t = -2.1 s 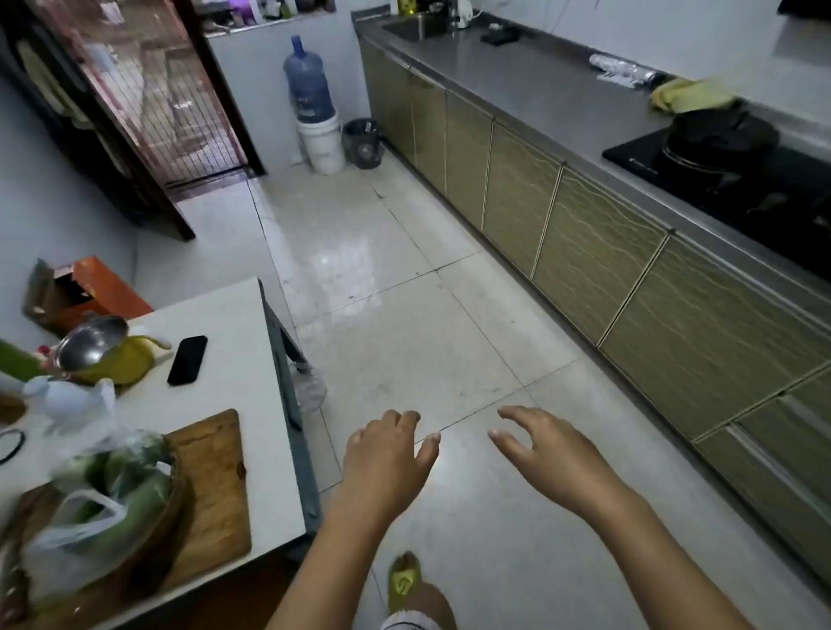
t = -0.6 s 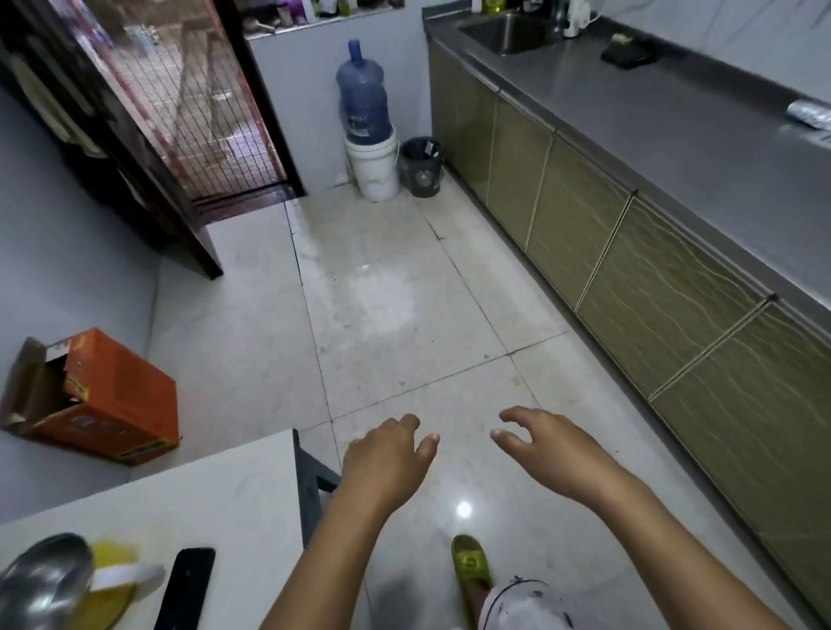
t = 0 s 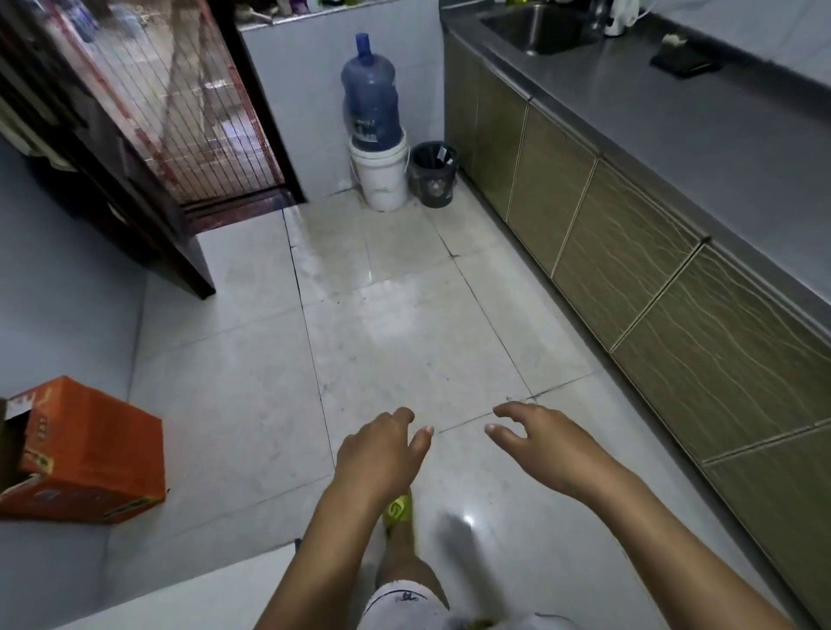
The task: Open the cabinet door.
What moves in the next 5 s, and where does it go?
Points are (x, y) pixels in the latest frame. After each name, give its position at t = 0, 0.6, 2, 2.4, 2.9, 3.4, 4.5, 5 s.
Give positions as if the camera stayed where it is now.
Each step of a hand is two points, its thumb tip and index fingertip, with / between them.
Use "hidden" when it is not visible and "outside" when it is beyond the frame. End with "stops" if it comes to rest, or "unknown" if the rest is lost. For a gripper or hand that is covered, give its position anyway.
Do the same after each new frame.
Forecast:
olive cabinet door: (553, 192) (553, 192) (553, 192) (553, 192) (553, 192) (547, 179) (539, 190) (526, 188)
olive cabinet door: (623, 257) (623, 257) (623, 257) (623, 257) (623, 257) (636, 264) (627, 275) (614, 288)
left hand: (429, 412)/(413, 399) (368, 245)/(364, 248) (489, 102)/(490, 110) (508, 108)/(509, 118) (546, 163)/(556, 161) (581, 175)/(597, 154) (556, 176)/(576, 157) (535, 162)/(543, 160)
right hand: (482, 413)/(486, 397) (402, 244)/(415, 246) (504, 112)/(515, 126) (518, 110)/(527, 125) (555, 168)/(564, 167) (584, 187)/(603, 166) (565, 180)/(587, 162) (541, 186)/(560, 182)

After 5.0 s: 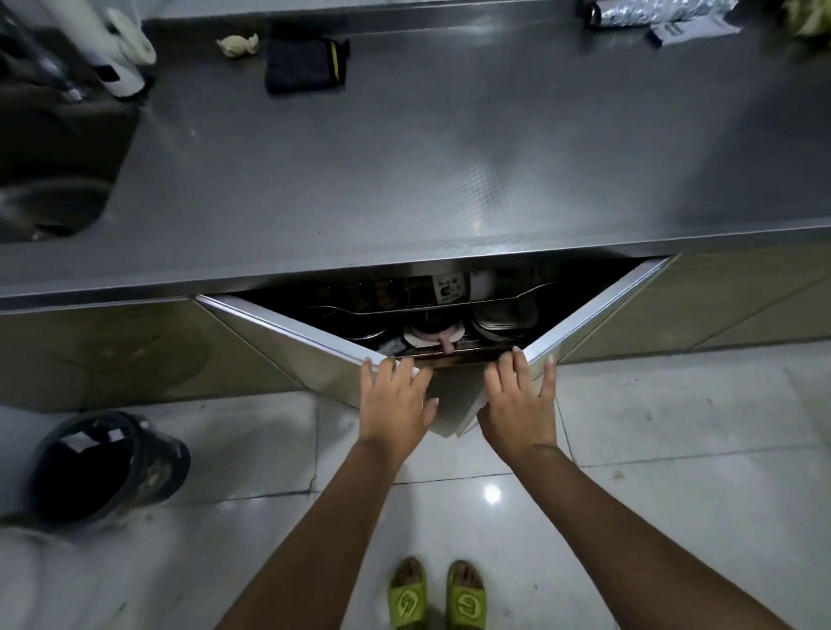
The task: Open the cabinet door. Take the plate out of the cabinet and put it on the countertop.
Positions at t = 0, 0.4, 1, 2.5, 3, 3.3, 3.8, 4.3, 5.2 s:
olive cabinet door: (325, 364) (297, 375) (263, 426) (241, 398) stops
olive cabinet door: (571, 344) (567, 349) (594, 379) (639, 362) stops
square white plate with blue flower: (504, 313) (504, 313) (504, 313) (504, 313) (504, 313) (504, 313) (504, 313) (502, 315) (498, 345)
left hand: (435, 393)/(423, 369) (407, 412)/(395, 402) (289, 512)/(300, 475) (446, 418)/(434, 413) (463, 370)/(456, 365) (481, 348)/(476, 344) (489, 316)/(475, 315) (487, 318)/(481, 314) (477, 351)/(468, 336)
right hand: (493, 408)/(496, 369) (497, 403)/(496, 381) (576, 476)/(581, 453) (499, 418)/(499, 404) (496, 365)/(501, 354) (505, 349)/(510, 336) (528, 315)/(536, 316) (527, 319)/(528, 325) (522, 354)/(530, 349)

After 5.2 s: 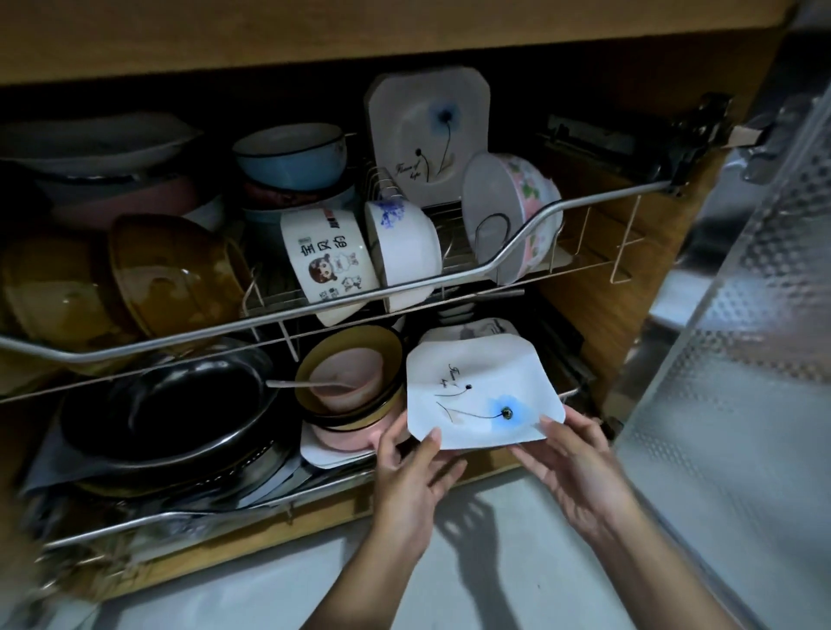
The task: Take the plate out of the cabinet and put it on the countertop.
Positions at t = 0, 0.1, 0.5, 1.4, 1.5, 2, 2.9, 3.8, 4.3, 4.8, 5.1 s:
square white plate with blue flower: (480, 391) (475, 394) (454, 419) hidden outside outside outside stops
square white plate with purple umbrella: (469, 330) (469, 330) (469, 330) (469, 330) (469, 330) (469, 330) (469, 330) (469, 330) (475, 351) (485, 352) (491, 354)
left hand: (439, 434)/(417, 409) (431, 446)/(408, 418) outside/(292, 554) unknown
right hand: (537, 421)/(550, 409) (539, 432)/(552, 417) (654, 581)/(682, 513) unknown

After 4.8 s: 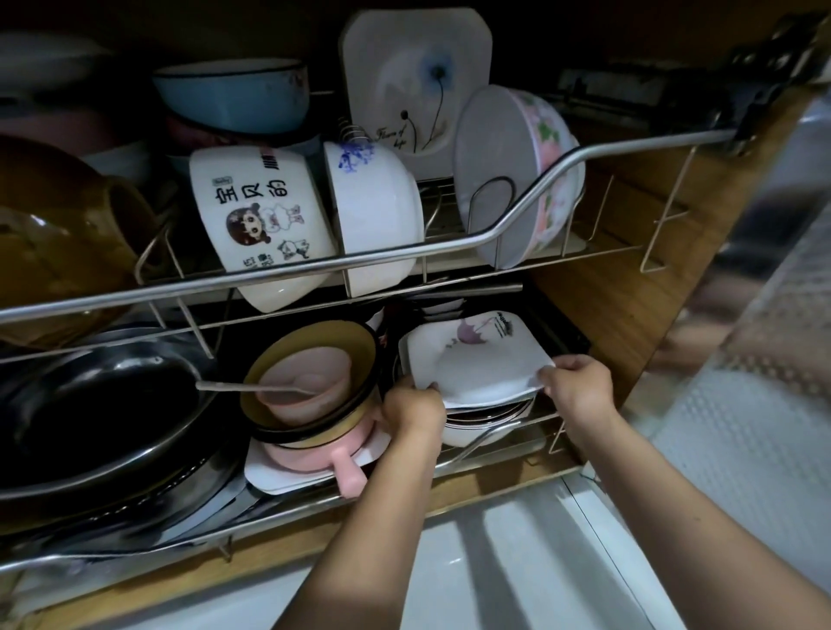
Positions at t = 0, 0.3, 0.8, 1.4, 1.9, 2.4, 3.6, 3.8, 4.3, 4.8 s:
square white plate with purple umbrella: (478, 356) (485, 357) (485, 408) hidden hidden hidden outside stops
left hand: (430, 385)/(424, 379) (435, 373)/(419, 360) (404, 454)/(388, 416) unknown
right hand: (540, 372)/(546, 363) (549, 373)/(561, 368) (574, 461)/(553, 414) unknown

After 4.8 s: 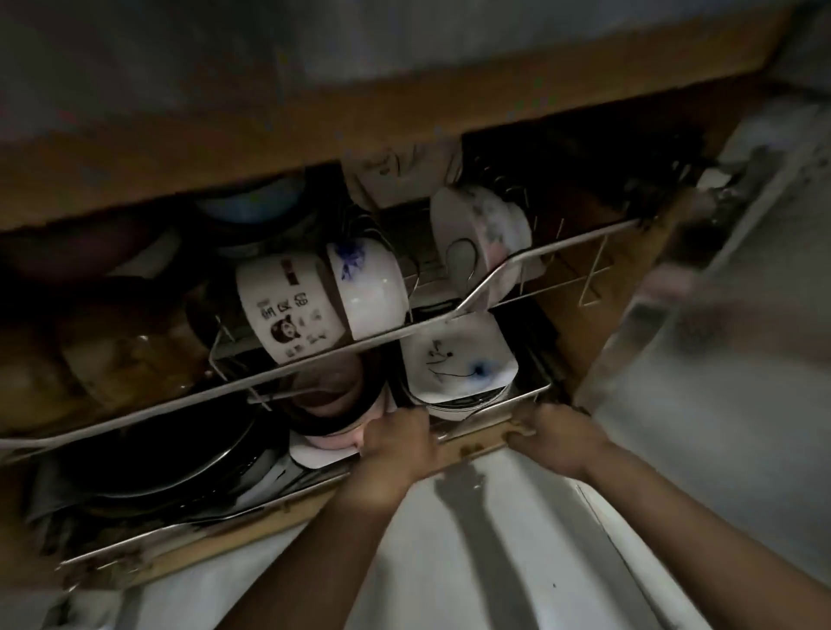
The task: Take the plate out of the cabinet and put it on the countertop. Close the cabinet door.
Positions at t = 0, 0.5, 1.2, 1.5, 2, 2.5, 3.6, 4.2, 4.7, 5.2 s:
square white plate with blue flower: (457, 360) (454, 364) (461, 362) (457, 417) hidden hidden outside outside stops
left hand: (431, 429)/(421, 417) (422, 383)/(405, 391) (420, 386)/(422, 403) (409, 469)/(397, 485) unknown
right hand: (502, 428)/(504, 418) (501, 368)/(514, 379) (513, 375)/(527, 392) (531, 453)/(545, 465) unknown

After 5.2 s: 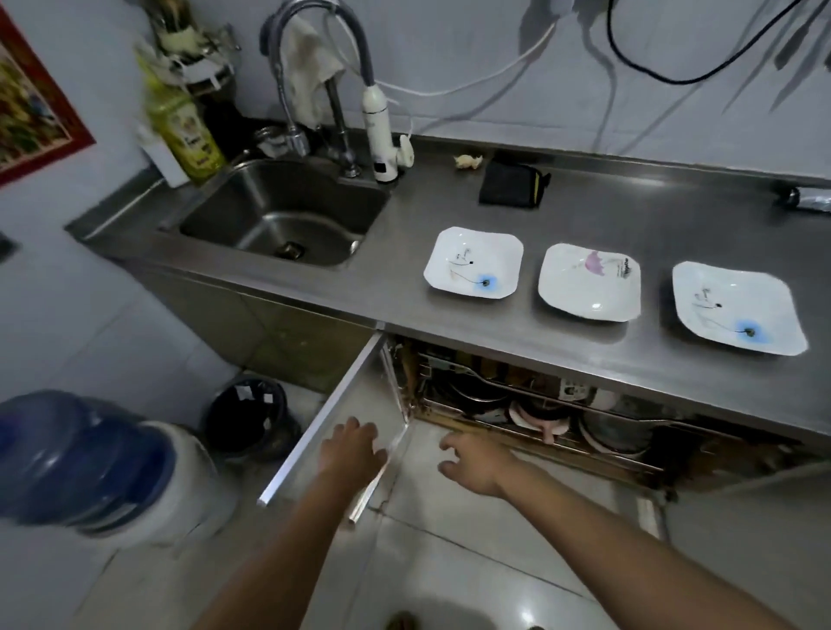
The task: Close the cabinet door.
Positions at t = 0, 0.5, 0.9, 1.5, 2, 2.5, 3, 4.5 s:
olive cabinet door: (348, 416) (367, 424) (379, 422) (437, 432) (450, 411) (436, 393) stops
olive cabinet door: (753, 546) (753, 546) (753, 546) (753, 546) (753, 546) (753, 546) (753, 546) (626, 478)
left hand: (379, 449)/(369, 430) (288, 459)/(295, 437) (303, 452)/(309, 444) (428, 417)/(449, 439) (451, 378)/(483, 385) (467, 364)/(484, 361) (537, 407)/(570, 415) (647, 503)/(645, 510)
right hand: (429, 462)/(431, 441) (287, 520)/(263, 489) (291, 543)/(265, 509) (431, 521)/(448, 491) (538, 424)/(538, 411) (544, 393)/(555, 376) (648, 459)/(646, 446) (733, 487)/(691, 486)

